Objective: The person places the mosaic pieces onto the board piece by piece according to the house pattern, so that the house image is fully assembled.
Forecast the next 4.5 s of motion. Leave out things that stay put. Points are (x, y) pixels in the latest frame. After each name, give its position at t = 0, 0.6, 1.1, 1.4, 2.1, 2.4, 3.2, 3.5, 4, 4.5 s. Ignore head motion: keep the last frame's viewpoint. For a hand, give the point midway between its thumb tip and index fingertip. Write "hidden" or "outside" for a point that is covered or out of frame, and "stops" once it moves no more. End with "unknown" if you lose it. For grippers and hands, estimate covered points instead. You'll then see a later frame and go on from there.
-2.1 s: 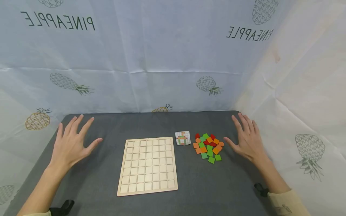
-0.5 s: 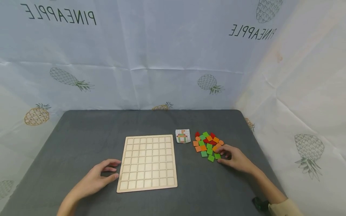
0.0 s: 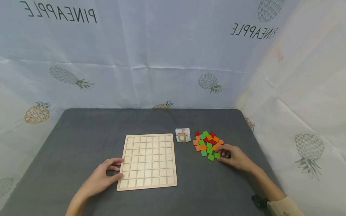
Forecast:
lime green square tile: (217, 155) (212, 153) (198, 151) (186, 152) (165, 156) (158, 160) (137, 167) (135, 166) stops
right hand: (218, 159) (213, 156) (198, 155) (186, 156) (163, 159) (156, 163) (134, 171) (131, 170) stops

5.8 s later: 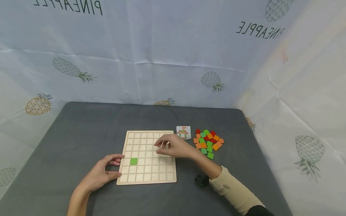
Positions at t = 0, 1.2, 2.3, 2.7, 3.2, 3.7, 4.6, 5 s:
lime green square tile: (207, 132) (207, 132) (207, 132) (206, 132) (206, 131) (206, 130) (200, 128) (192, 130)
right hand: (155, 151) (193, 132) (206, 133) (207, 133) (206, 133) (206, 133) (199, 131) (191, 132)

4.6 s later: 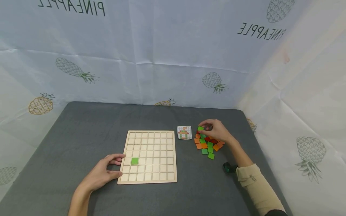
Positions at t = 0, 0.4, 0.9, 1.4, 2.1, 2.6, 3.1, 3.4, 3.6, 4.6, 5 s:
lime green square tile: (201, 128) (193, 130) (181, 135) (165, 142) (143, 157) (135, 165) (134, 167) stops
right hand: (200, 131) (191, 132) (179, 137) (162, 145) (140, 161) (131, 169) (131, 170) (130, 172) (131, 171) (136, 167) (145, 160)

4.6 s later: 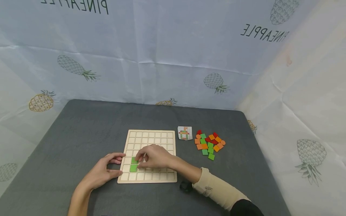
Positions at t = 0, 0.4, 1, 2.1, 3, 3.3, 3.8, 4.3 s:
right hand: (136, 167) (146, 160) (159, 152) (191, 136) (204, 136) stops

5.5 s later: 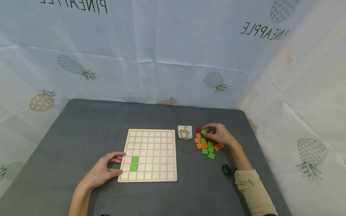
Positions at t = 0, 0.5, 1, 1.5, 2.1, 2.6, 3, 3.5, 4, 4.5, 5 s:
mint green square tile: (204, 131) (197, 130) (185, 134) (174, 137) (163, 142) (148, 153) (140, 160) (133, 169) (132, 175) stops
right hand: (204, 134) (197, 133) (185, 138) (174, 141) (161, 146) (147, 157) (137, 165) (130, 174) (130, 179) (130, 178) (132, 177)

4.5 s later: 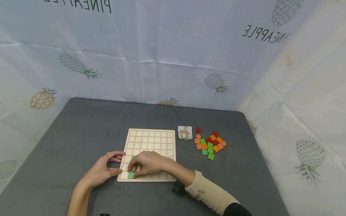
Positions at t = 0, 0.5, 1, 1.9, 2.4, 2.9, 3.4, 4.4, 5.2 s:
right hand: (130, 177) (132, 176) (143, 166) (172, 149) (189, 141) (201, 140) (204, 140) (204, 143) (201, 149)

